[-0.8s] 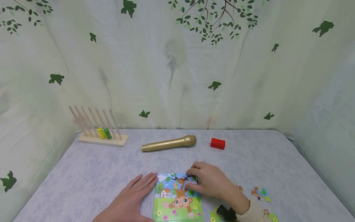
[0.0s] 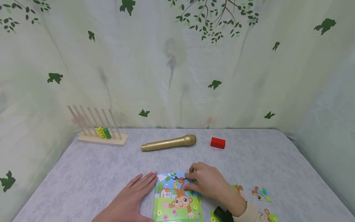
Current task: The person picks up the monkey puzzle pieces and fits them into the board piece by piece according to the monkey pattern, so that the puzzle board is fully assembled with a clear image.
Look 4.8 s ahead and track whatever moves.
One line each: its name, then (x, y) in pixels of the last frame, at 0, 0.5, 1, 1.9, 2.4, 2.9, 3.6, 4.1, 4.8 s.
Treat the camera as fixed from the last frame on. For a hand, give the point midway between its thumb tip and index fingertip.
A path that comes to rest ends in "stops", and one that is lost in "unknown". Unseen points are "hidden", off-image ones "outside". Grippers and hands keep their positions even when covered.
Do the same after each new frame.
right hand: (179, 183) (179, 183) (179, 182) (179, 183) (179, 183) (181, 184) (193, 182) (203, 181) (213, 180)

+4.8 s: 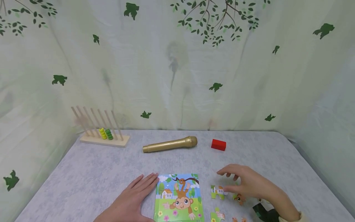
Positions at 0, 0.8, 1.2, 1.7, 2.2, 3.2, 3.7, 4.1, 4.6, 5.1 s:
puzzle piece with monkey face: (239, 195) (239, 195) (239, 195) (239, 193) (238, 192) (234, 189) (232, 187) (228, 188) (224, 188) (220, 188)
right hand: (214, 182) (225, 183) (228, 187) (229, 191) (229, 190) (226, 187) (224, 186) (221, 186) (217, 186) (213, 186)

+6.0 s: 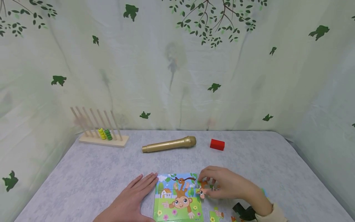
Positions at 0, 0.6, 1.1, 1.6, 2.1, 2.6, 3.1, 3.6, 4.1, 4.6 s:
puzzle piece with monkey face: (203, 189) (191, 192) (184, 193) (181, 194) stops
right hand: (197, 187) (185, 191) (178, 194) (174, 196) (173, 196) (173, 195) (181, 189) (189, 187) (196, 188) (202, 186)

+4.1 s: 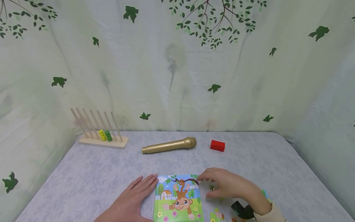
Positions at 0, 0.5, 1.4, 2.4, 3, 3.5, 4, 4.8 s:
puzzle piece with house: (215, 190) (215, 190) (217, 192) (215, 191) (211, 187) (206, 186) (197, 187) (183, 191)
right hand: (196, 189) (203, 187) (210, 193) (207, 192) (203, 187) (198, 186) (191, 186) (174, 193)

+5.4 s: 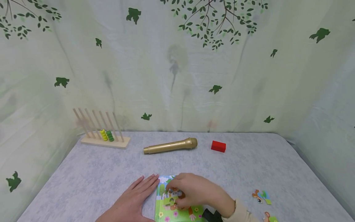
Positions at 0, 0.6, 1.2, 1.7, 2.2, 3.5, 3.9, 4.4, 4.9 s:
puzzle piece with house: (174, 193) (169, 195) stops
right hand: (166, 196) (162, 200) (160, 200) (159, 199) (160, 199) (174, 195) (183, 193) (193, 193) (204, 189)

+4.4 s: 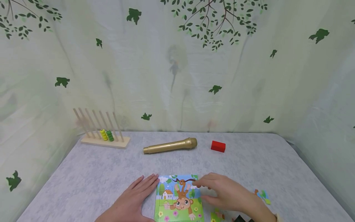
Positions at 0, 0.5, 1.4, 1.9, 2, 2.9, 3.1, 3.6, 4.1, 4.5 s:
puzzle piece with monkey eye and bushes: (262, 196) (262, 196) (262, 196) (262, 196) (262, 196) (262, 196) (262, 196) (261, 196) (260, 190) (258, 189)
right hand: (193, 192) (204, 189) (225, 179) (235, 181) (236, 181) (249, 191) (249, 192) (250, 193) (246, 187) (249, 187)

